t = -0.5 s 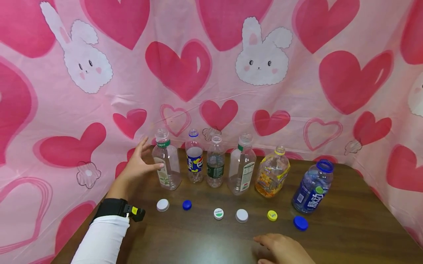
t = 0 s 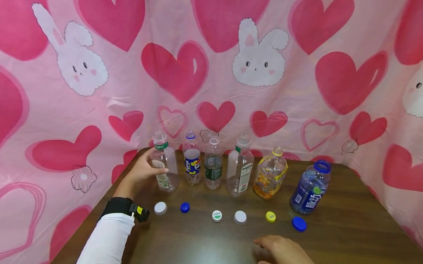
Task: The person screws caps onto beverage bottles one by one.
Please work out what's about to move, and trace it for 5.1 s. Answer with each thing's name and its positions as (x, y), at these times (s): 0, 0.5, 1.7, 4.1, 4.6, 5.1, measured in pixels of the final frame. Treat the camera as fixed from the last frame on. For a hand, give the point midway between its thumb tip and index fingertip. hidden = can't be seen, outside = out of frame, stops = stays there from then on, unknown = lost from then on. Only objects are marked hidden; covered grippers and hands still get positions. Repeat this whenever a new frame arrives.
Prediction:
clear square tea bottle with green neck band: (165, 165) (163, 166) (203, 229) (214, 255) (220, 248) (227, 243)
plain white bottle cap: (161, 208) (161, 208) (161, 208) (172, 210) (245, 189) (244, 202)
left hand: (159, 157) (158, 159) (197, 223) (210, 258) (217, 250) (224, 244)
right hand: (254, 257) (255, 261) (250, 262) (163, 210) (236, 194) (239, 209)

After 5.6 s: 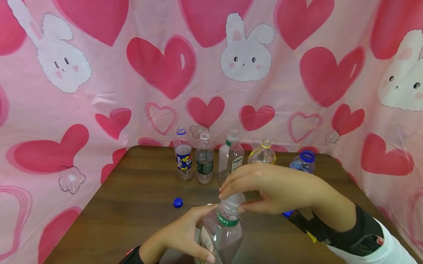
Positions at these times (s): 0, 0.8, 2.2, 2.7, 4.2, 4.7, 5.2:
clear square tea bottle with green neck band: (221, 235) (219, 232) (219, 231) (219, 228) (212, 225) (165, 173) (149, 155)
plain white bottle cap: (233, 199) (233, 197) (230, 195) (227, 192) (219, 184) (154, 137) (141, 124)
left hand: (220, 235) (218, 231) (218, 225) (219, 224) (210, 217) (160, 167) (143, 148)
right hand: (227, 208) (223, 201) (227, 200) (223, 195) (231, 256) (233, 263) (230, 262)

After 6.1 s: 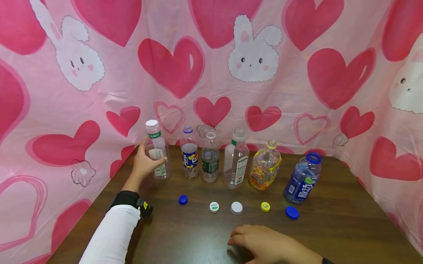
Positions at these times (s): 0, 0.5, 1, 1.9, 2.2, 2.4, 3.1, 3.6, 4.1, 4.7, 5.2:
Pepsi bottle with blue and yellow label: (190, 154) (190, 154) (190, 154) (187, 150) (183, 153) (188, 169) (224, 232) (226, 236) (222, 235) (224, 236) (227, 233)
small blue bottle cap: (183, 199) (183, 199) (183, 199) (183, 199) (183, 199) (183, 199) (183, 199) (183, 199) (181, 196) (179, 193) (211, 177)
left hand: (151, 147) (143, 143) (184, 153) (184, 145) (180, 148) (185, 164) (223, 231) (223, 237) (221, 237) (223, 238) (225, 238)
right hand: (231, 260) (231, 259) (228, 261) (228, 262) (229, 256) (232, 246) (186, 197) (173, 195) (177, 199) (177, 198) (205, 182)

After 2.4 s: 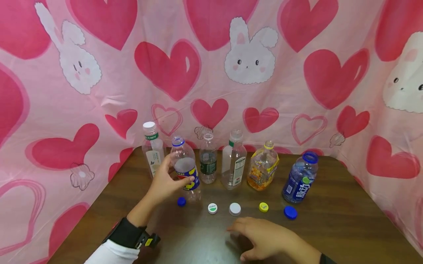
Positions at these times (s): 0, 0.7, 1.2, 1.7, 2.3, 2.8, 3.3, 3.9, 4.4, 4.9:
Pepsi bottle with blue and yellow label: (186, 170) (222, 233) (224, 237) (220, 236) (222, 237) (225, 234) (225, 233) (227, 231) stops
small blue bottle cap: (182, 202) (182, 202) (182, 202) (180, 198) (177, 194) (207, 178) (232, 186) (232, 191) stops
left hand: (183, 165) (220, 232) (221, 238) (218, 238) (221, 238) (223, 239) (225, 233) (226, 228) stops
right hand: (231, 247) (185, 199) (171, 197) (175, 201) (175, 200) (203, 183) (229, 192) (229, 198) (227, 194) (230, 201)

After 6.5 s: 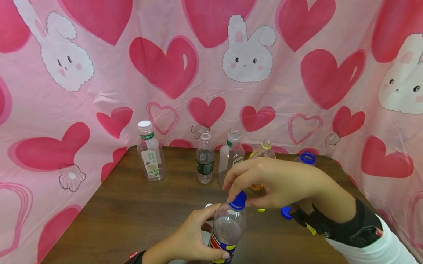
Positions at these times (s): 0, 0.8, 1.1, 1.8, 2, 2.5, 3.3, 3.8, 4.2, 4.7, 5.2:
Pepsi bottle with blue and yellow label: (228, 234) (228, 234) (228, 235) (229, 236) (229, 236) (228, 236) (227, 233) (227, 229) (227, 229) (221, 224) (211, 219)
small blue bottle cap: (239, 199) (238, 198) (238, 200) (240, 204) (240, 204) (238, 202) (234, 196) (233, 190) (235, 191) (227, 186) (216, 178)
left hand: (227, 232) (228, 233) (228, 233) (229, 236) (229, 237) (228, 236) (229, 231) (228, 225) (227, 223) (221, 217) (211, 210)
right hand: (235, 206) (234, 206) (233, 209) (238, 215) (234, 215) (233, 212) (227, 200) (228, 194) (228, 196) (229, 183) (228, 237)

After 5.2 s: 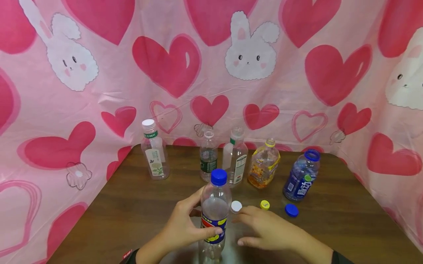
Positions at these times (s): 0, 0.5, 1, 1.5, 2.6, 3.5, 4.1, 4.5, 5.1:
Pepsi bottle with blue and yellow label: (215, 216) (213, 214) (192, 175) (182, 154) (181, 149) stops
small blue bottle cap: (219, 177) (217, 175) (190, 145) (180, 129) (178, 125) stops
clear water bottle with dark green label: (209, 157) (209, 157) (209, 157) (209, 157) (209, 157) (210, 157) (209, 157) (213, 170) (229, 225)
left hand: (215, 207) (212, 205) (189, 170) (178, 150) (177, 157) (205, 150) (206, 151) (210, 164) (229, 220)
right hand: (232, 234) outside outside outside outside outside outside (230, 263) (236, 257)

